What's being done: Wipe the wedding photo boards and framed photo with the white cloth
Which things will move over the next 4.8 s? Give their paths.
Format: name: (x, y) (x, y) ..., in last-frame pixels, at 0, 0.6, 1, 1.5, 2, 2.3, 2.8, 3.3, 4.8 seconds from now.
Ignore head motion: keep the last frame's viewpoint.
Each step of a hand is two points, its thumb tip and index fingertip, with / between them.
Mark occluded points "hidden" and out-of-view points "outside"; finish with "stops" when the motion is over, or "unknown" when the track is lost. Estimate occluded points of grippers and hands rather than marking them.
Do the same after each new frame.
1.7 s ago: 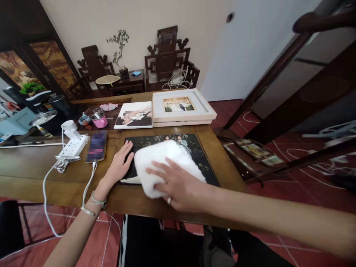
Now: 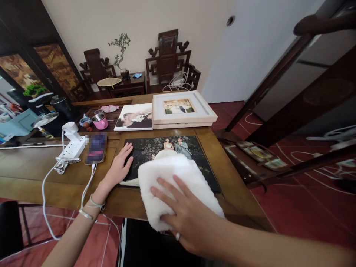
white folded cloth: (178, 191) (187, 146) (189, 180) (197, 139) (201, 175) (193, 136) (202, 192) (173, 136) (162, 160)
right hand: (171, 228)/(159, 218) (179, 163)/(170, 159) (185, 211)/(173, 205) (189, 154)/(184, 153) (196, 201)/(182, 194) (189, 150)/(183, 149) (197, 225)/(187, 220) (164, 150)/(156, 146) (156, 186)/(144, 178)

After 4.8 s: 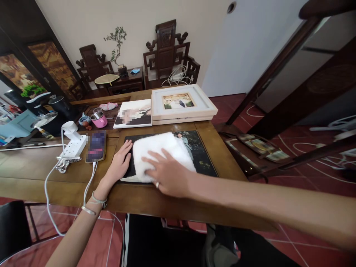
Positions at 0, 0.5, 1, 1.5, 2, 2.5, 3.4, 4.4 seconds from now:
white folded cloth: (162, 156) (148, 157) (164, 144) (150, 135) (193, 147) (174, 139) (172, 156) (179, 139)
left hand: (132, 153)/(136, 144) (123, 147)/(128, 136) (134, 153)/(134, 144) (141, 158)/(136, 143) (139, 155)/(135, 142) (137, 153)/(131, 141) (140, 155)/(136, 142) (140, 155)/(135, 142)
right hand: (156, 182)/(145, 175) (142, 181)/(132, 176) (155, 162)/(148, 158) (137, 141)/(136, 143) (188, 169)/(179, 168) (169, 157)/(160, 153) (167, 181)/(154, 174) (174, 156)/(163, 152)

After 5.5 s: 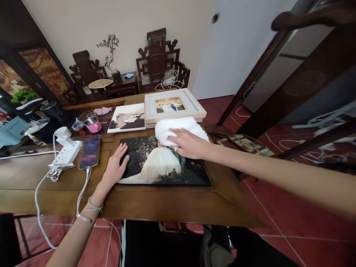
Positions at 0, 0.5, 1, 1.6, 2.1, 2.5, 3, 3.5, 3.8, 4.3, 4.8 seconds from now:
white folded cloth: (181, 133) (182, 167) (193, 138) (190, 143) (193, 161) (181, 146) (175, 170) (170, 137) (170, 148) (162, 150) (161, 161)
right hand: (174, 147)/(168, 145) (182, 196)/(173, 193) (187, 155)/(181, 155) (187, 160)/(181, 160) (186, 186)/(179, 184) (175, 164)/(167, 161) (171, 198)/(161, 193) (164, 155)/(157, 151) (161, 170)/(152, 162) (156, 172)/(146, 165) (150, 190)/(142, 181)

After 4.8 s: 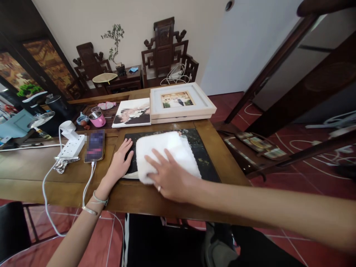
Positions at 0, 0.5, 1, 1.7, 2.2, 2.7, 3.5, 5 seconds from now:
white folded cloth: (166, 157) (159, 143) (163, 168) (152, 146) (160, 158) (140, 133) (197, 140) (195, 154)
left hand: (133, 151)/(135, 142) (131, 151)/(135, 142) (131, 151)/(135, 142) (125, 147)/(128, 136) (130, 150)/(134, 142) (131, 149)/(137, 147) (132, 150)/(134, 143) (131, 150)/(135, 143)
right hand: (155, 186)/(146, 177) (151, 164)/(142, 156) (151, 197)/(142, 190) (144, 167)/(136, 162) (162, 185)/(151, 183) (127, 142)/(127, 142) (192, 159)/(187, 160) (193, 176)/(187, 177)

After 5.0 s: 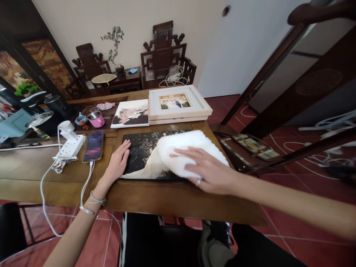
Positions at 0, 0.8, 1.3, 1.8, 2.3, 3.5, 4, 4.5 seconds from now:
white folded cloth: (191, 154) (195, 179) (183, 135) (174, 157) (172, 142) (160, 174) (152, 132) (159, 180)
right hand: (189, 176)/(183, 176) (197, 207)/(193, 208) (174, 152)/(168, 148) (169, 183)/(159, 177) (164, 163)/(156, 157) (149, 202)/(141, 193) (141, 146)/(137, 142) (145, 212)/(138, 200)

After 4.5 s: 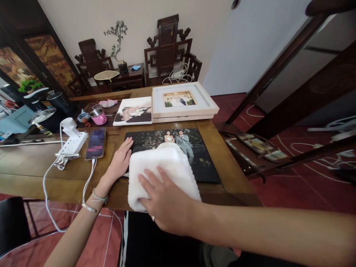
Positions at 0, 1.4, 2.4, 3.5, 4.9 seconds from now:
white folded cloth: (162, 179) (155, 134) (198, 148) (206, 154) (196, 134)
right hand: (148, 211)/(140, 199) (140, 140)/(138, 140) (190, 165)/(186, 167) (194, 174)/(188, 175) (189, 146)/(185, 147)

